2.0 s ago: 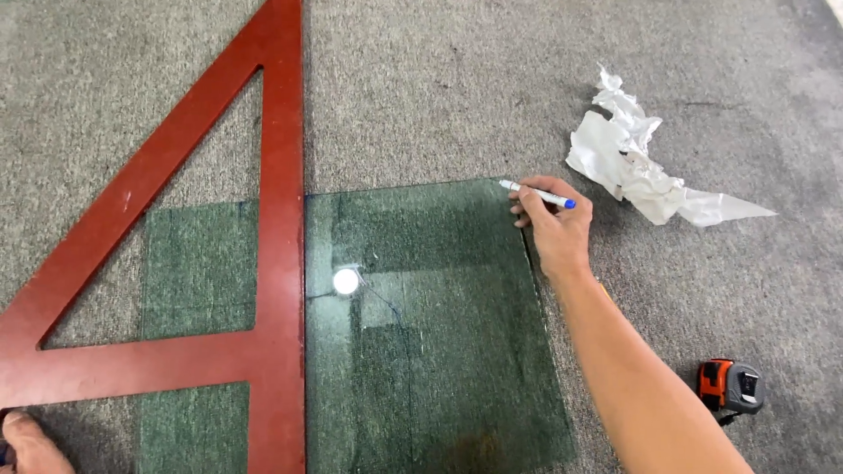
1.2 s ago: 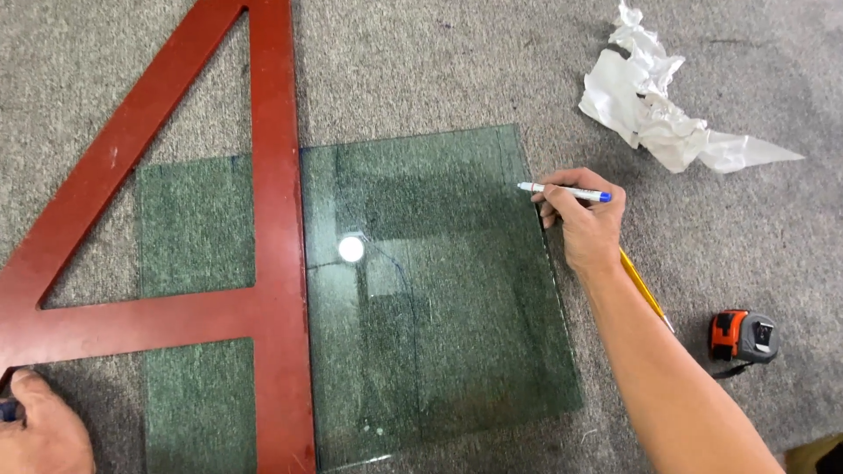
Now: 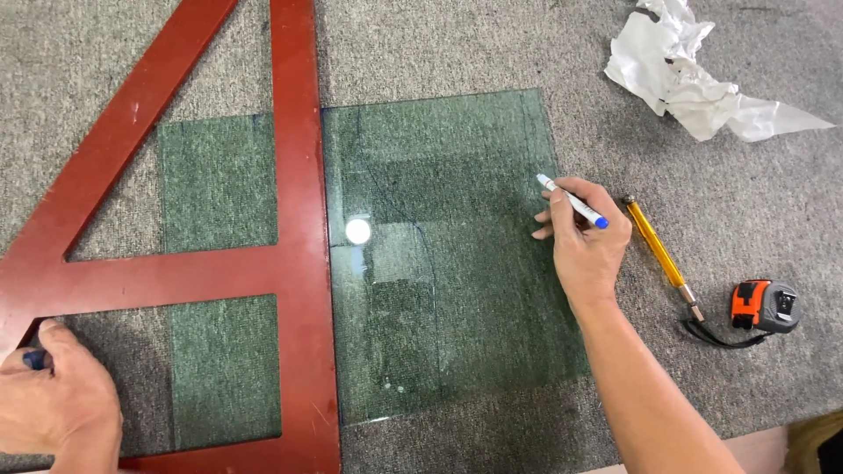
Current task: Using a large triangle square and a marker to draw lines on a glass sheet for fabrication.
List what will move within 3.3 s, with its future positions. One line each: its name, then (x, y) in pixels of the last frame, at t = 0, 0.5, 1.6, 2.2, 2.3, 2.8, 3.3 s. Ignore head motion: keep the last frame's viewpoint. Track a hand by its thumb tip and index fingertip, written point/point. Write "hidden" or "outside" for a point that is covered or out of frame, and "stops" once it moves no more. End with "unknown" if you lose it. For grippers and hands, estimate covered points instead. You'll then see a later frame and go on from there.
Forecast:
white marker with blue end: (573, 201) (565, 228) (561, 290) (600, 395) (638, 409) outside outside
blue marker cap: (36, 359) (33, 360) (30, 350) (24, 347) (85, 368) (314, 446) outside
left hand: (45, 320)/(66, 375) (45, 322)/(53, 365) (38, 317)/(56, 349) (32, 313)/(24, 332) outside/(19, 373) unknown
right hand: (557, 194)/(551, 186) (548, 217)/(542, 211) (540, 285)/(533, 282) (580, 399)/(571, 401) (616, 409)/(604, 413) outside outside

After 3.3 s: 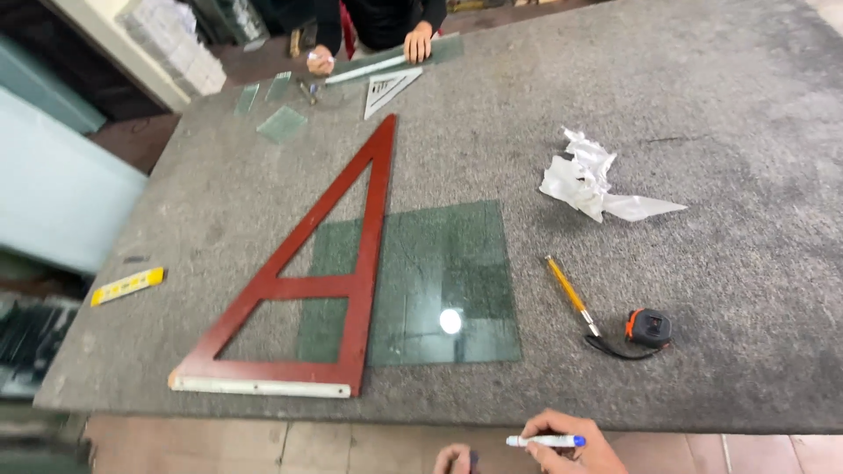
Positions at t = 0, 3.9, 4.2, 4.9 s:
white marker with blue end: (547, 441) (399, 414) (414, 398) (457, 351)
left hand: (472, 445)/(477, 451) (385, 426)/(391, 436) unknown
right hand: (527, 441)/(523, 446) (408, 228)/(414, 218) (411, 284)/(412, 264) (440, 350)/(441, 357)

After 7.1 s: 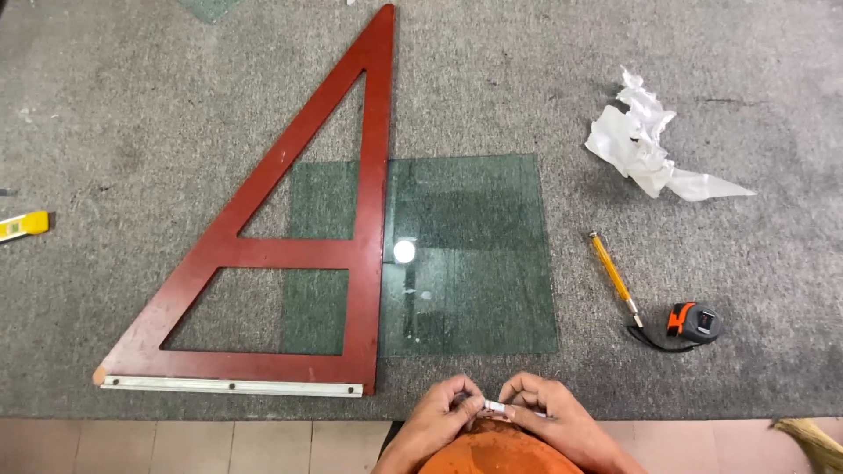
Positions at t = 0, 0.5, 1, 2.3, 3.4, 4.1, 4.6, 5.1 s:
white marker with blue end: (501, 408) (510, 377) (509, 368) (451, 365) (461, 381) (624, 293) (545, 319) (540, 309)
blue marker cap: hidden hidden hidden hidden (439, 417) outside outside outside
left hand: (478, 399)/(477, 407) (487, 406)/(484, 410) (494, 398)/(484, 404) (443, 393)/(442, 409) (459, 406)/(456, 424) outside outside outside
right hand: (501, 408)/(502, 409) (505, 376)/(501, 379) (498, 368)/(498, 376) (496, 250)/(499, 261) (485, 378)/(474, 363) (616, 290)/(606, 298) (541, 335)/(535, 336) (535, 325)/(529, 325)

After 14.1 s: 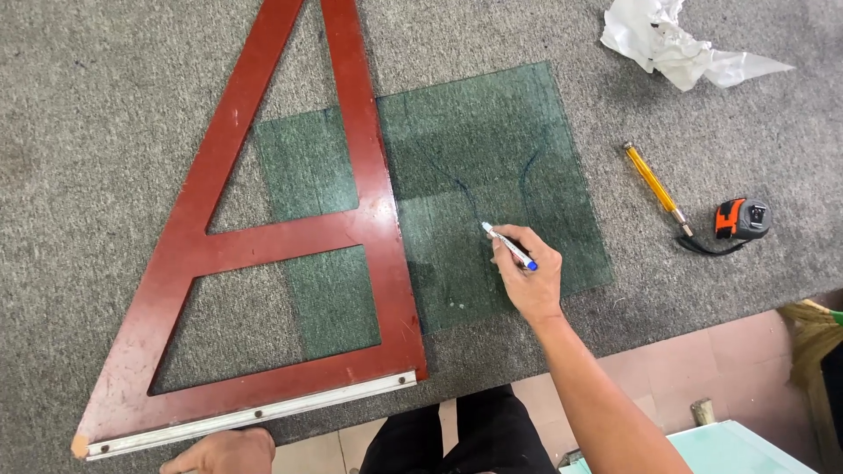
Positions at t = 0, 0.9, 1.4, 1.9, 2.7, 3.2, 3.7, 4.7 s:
white marker with blue end: (510, 246) (515, 245) (515, 252) (522, 285) (534, 334) (531, 328) (530, 272) (520, 284)
left hand: (174, 464)/outside outside/(206, 459) unknown
right hand: (498, 240)/(493, 233) (501, 240)/(496, 233) (501, 247)/(497, 240) (509, 281)/(503, 274) (519, 332)/(511, 332) (517, 330)/(508, 330) (515, 269)/(508, 259) (504, 279)/(498, 274)

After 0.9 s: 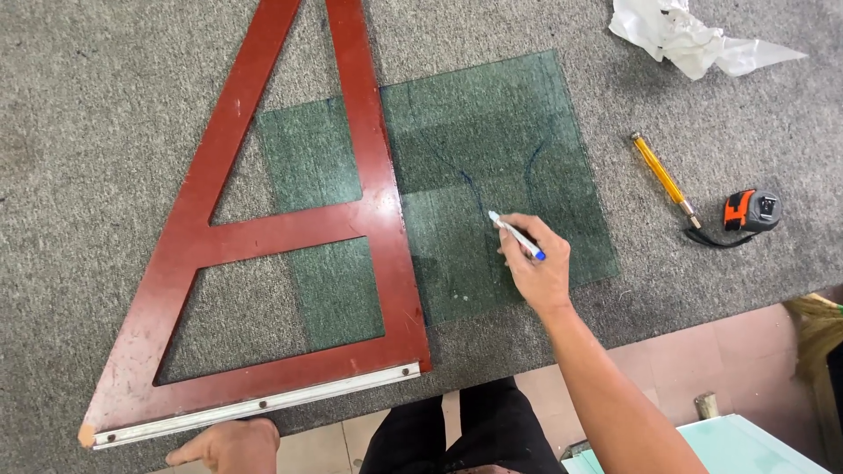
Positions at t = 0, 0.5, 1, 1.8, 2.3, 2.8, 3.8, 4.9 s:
white marker with blue end: (518, 236) (518, 243) (525, 276) (537, 325) (534, 319) (534, 262) (523, 275) (530, 321)
right hand: (504, 230)/(499, 223) (504, 238)/(500, 230) (512, 272)/(506, 265) (522, 323)/(514, 323) (520, 320)/(510, 320) (518, 259)/(511, 249) (507, 270)/(501, 265) (513, 319)/(502, 319)

